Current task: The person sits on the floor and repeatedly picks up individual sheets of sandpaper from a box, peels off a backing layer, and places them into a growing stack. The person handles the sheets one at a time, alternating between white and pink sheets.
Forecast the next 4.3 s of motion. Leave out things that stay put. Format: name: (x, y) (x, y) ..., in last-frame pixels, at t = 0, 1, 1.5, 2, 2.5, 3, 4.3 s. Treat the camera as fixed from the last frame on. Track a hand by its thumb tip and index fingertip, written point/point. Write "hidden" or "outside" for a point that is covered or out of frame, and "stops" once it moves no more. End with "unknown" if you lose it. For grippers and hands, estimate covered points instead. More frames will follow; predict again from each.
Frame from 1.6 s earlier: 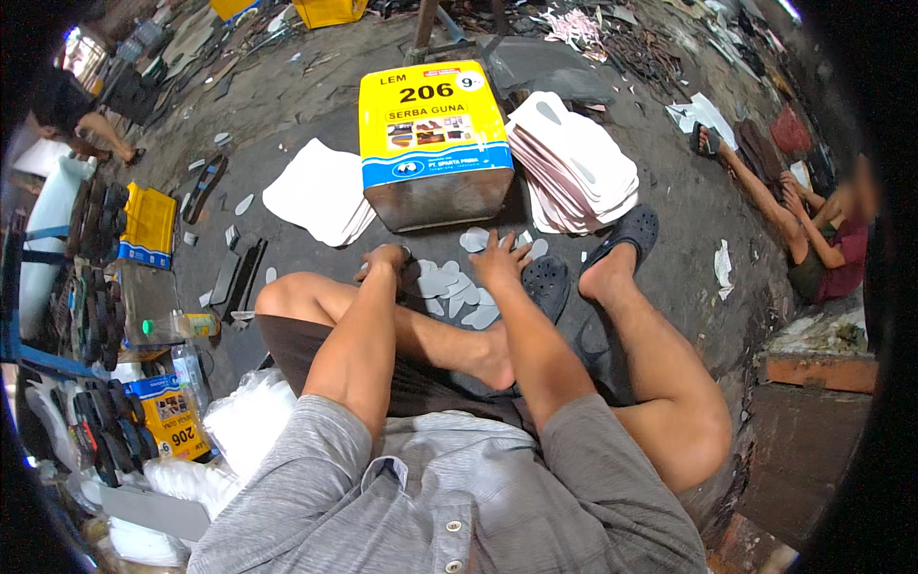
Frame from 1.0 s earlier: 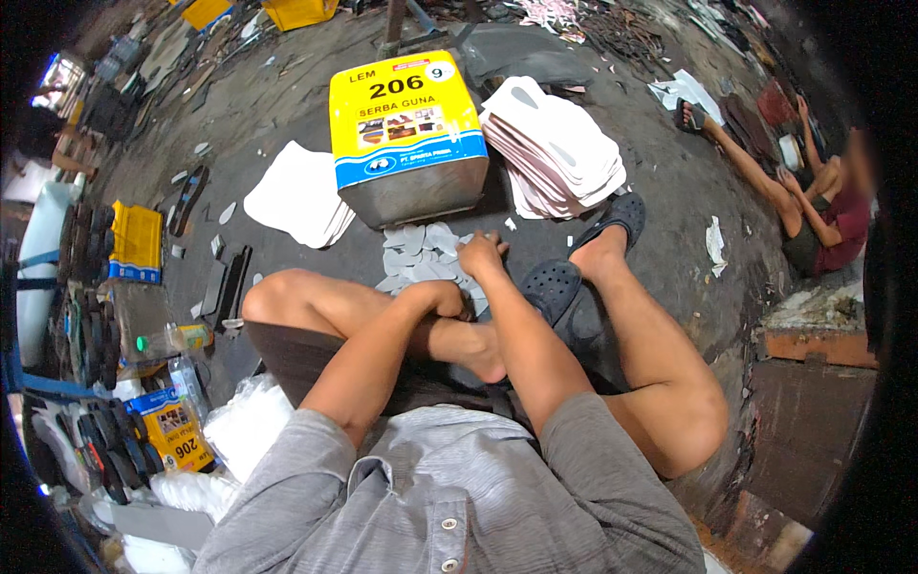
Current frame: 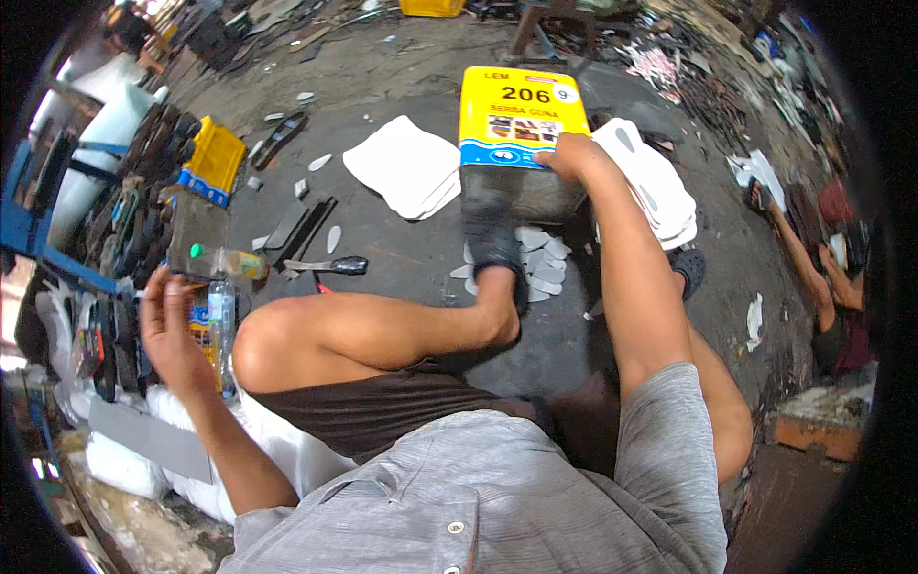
yellow and blue glue tin: (522, 132) (524, 137) (524, 136) (523, 141) (501, 165) (508, 204) (508, 204)
stack of white sheets: (404, 169) (406, 173) (407, 200) (404, 189) (400, 201) stops
pink and white sheet: (402, 164) (404, 166) (406, 196) (403, 193) (401, 209) (411, 202) (502, 145)
left hand: (173, 284)/(167, 267) (395, 197)/(383, 200) (395, 236)/(380, 217) (451, 230)/(440, 211) (417, 245)/(423, 245) (429, 244)/(428, 241) (521, 281)/(504, 269)
right hand: (536, 162)/(560, 154) (537, 169)/(565, 154) (536, 173)/(564, 158) (529, 86)/(551, 71) (509, 114)/(534, 89) (430, 275)/(429, 260) (537, 168)/(549, 154)

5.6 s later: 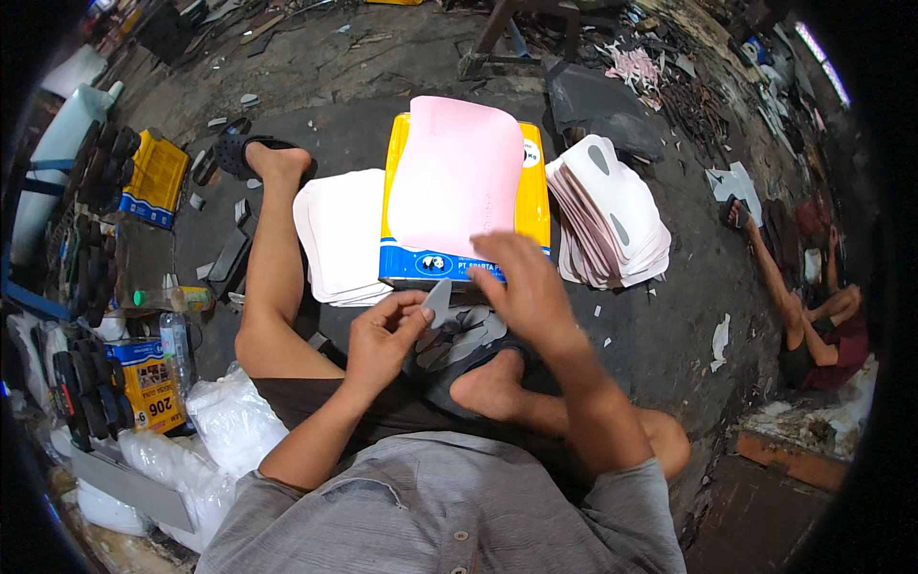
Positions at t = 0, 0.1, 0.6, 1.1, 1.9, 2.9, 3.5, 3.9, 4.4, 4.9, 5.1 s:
pink and white sheet: (456, 175) (456, 175) (441, 169) (445, 169) (443, 171) (445, 187) (450, 172) (511, 176) (481, 207) (429, 126) (438, 179)
grey teardrop cutout: hidden hidden hidden hidden hidden hidden hidden hidden (476, 344) (463, 240) (464, 238)
left hand: (427, 310)/(428, 300) (418, 299)/(419, 285) (478, 261)/(473, 249) (484, 255)/(476, 245) (482, 253)/(475, 243) (472, 289)/(474, 259) (455, 220)/(467, 188) (464, 344)/(465, 334) (465, 351)/(476, 340) (466, 276)/(466, 250) (468, 267)/(466, 253)
right hand: (474, 272)/(479, 242) (478, 256)/(478, 226) (482, 245)/(477, 231) (504, 225)/(501, 215) (498, 228)/(493, 218) (497, 264)/(488, 247) (498, 255)/(488, 238) (581, 20)/(580, 69) (525, 293)/(506, 242) (496, 216)/(474, 192) (489, 253)/(484, 237)

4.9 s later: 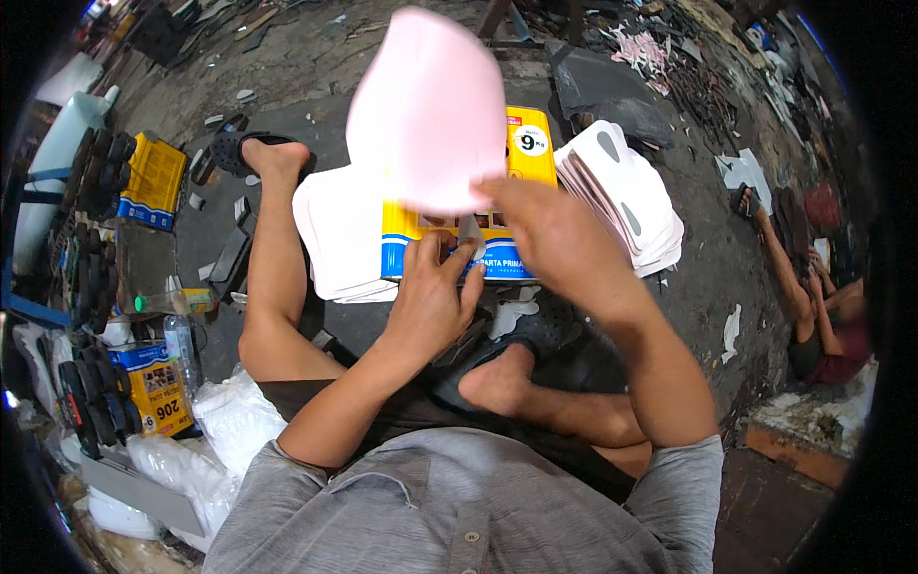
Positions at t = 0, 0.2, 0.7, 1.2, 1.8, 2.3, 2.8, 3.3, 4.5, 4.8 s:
pink and white sheet: (429, 115) (442, 170) (444, 162) (439, 149) (441, 166) (442, 177) (451, 151) (629, 190) stops
left hand: (473, 272)/(473, 245) (475, 262)/(473, 247) (480, 254)/(479, 242) (484, 250)/(481, 235) (480, 262)/(477, 244) (454, 274)/(472, 240) (374, 165)/(378, 122) (384, 273)/(381, 251) (406, 269)/(402, 251) (352, 241)/(357, 233)
right hand: (504, 210)/(480, 184) (497, 248)/(492, 230) (502, 229)/(500, 215) (512, 206)/(512, 201) (501, 236)/(498, 223) (501, 270)/(489, 249) (531, 231)/(521, 205) (660, 227)/(675, 221) (410, 310)/(409, 282) (403, 309)/(404, 266)

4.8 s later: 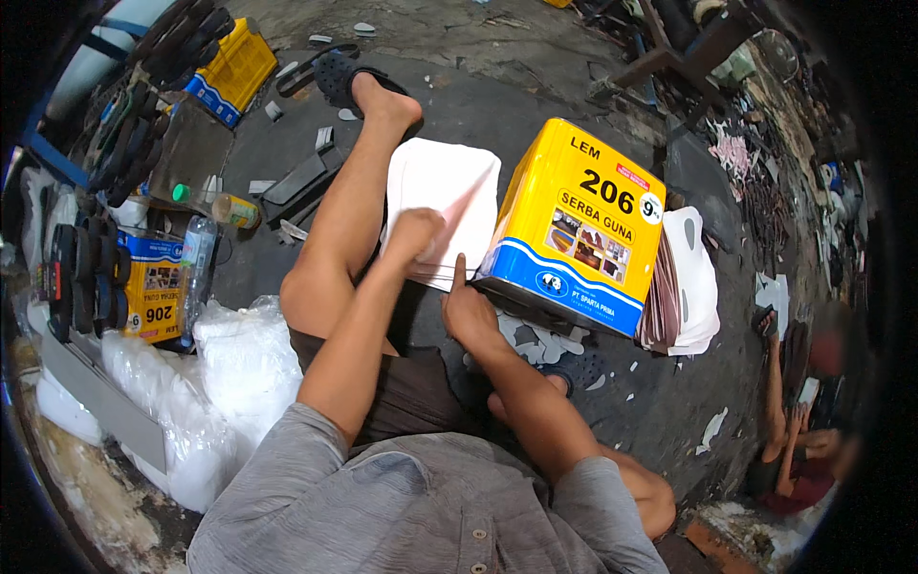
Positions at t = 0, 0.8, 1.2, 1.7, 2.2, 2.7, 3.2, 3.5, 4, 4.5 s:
pink and white sheet: (452, 198) (635, 173) (588, 218) (585, 215) (585, 215) (585, 215) (585, 215) (585, 215) (586, 216) (596, 164)
grey teardrop cutout: hidden hidden hidden (529, 349) (505, 342) (513, 346) (512, 339) (511, 345) (525, 346) (582, 273)
left hand: (439, 219)/(444, 214) (563, 194)/(564, 193) (537, 346)/(539, 327) (520, 331)/(519, 336) (505, 318)/(511, 321) (519, 353)/(521, 328) (508, 339)/(509, 318) (509, 338)/(509, 339) (515, 351)/(527, 324) (576, 294)/(575, 283)
right hand: (455, 303)/(470, 262) (666, 229)/(668, 218) (615, 273)/(630, 268) (561, 347)/(564, 334) (534, 346)/(538, 327) (525, 356)/(519, 341) (519, 349)/(518, 338) (514, 358)/(517, 345) (592, 311)/(607, 276) (651, 256)/(654, 237)

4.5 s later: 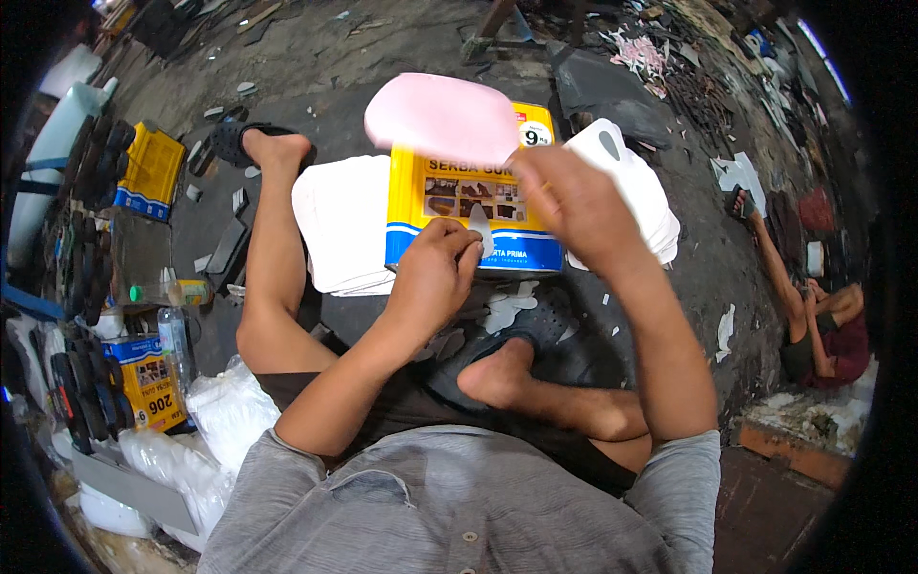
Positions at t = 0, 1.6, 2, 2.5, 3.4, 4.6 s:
pink and white sheet: (443, 121) (447, 168) (447, 159) (449, 171) (450, 171) (498, 203)
left hand: (480, 251)/(478, 242) (487, 258)/(485, 246) (487, 252)/(484, 239) (484, 277)/(480, 257) (453, 253)/(485, 221) (436, 322)/(446, 305)
right hand: (522, 181)/(519, 162) (508, 234)/(502, 221) (509, 220)/(501, 207) (501, 250)/(500, 237) (496, 265)/(496, 248) (495, 193)/(489, 144)

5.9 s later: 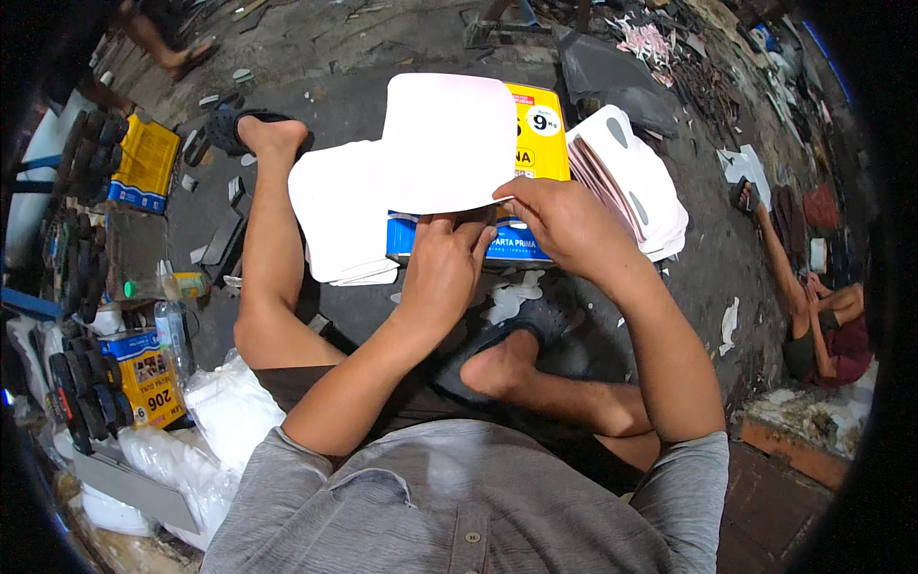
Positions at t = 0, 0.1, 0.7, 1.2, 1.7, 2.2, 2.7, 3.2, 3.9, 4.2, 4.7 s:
left hand: (495, 235)/(482, 224) (497, 233)/(483, 222) (500, 233)/(485, 223) (495, 233)/(487, 216) (492, 235)/(484, 224) (493, 248)/(486, 233) (482, 264)/(472, 242) (485, 238)/(479, 227) (489, 239)/(481, 232) (487, 249)/(482, 231) (458, 240)/(482, 207)
right hand: (509, 207)/(503, 194) (507, 206)/(502, 193) (510, 210)/(505, 200) (521, 186)/(515, 174) (510, 208)/(508, 202) (505, 221)/(504, 210) (510, 227)/(506, 213) (518, 211)/(515, 197) (517, 219)/(515, 206) (512, 228)/(508, 215) (504, 256)/(498, 232)

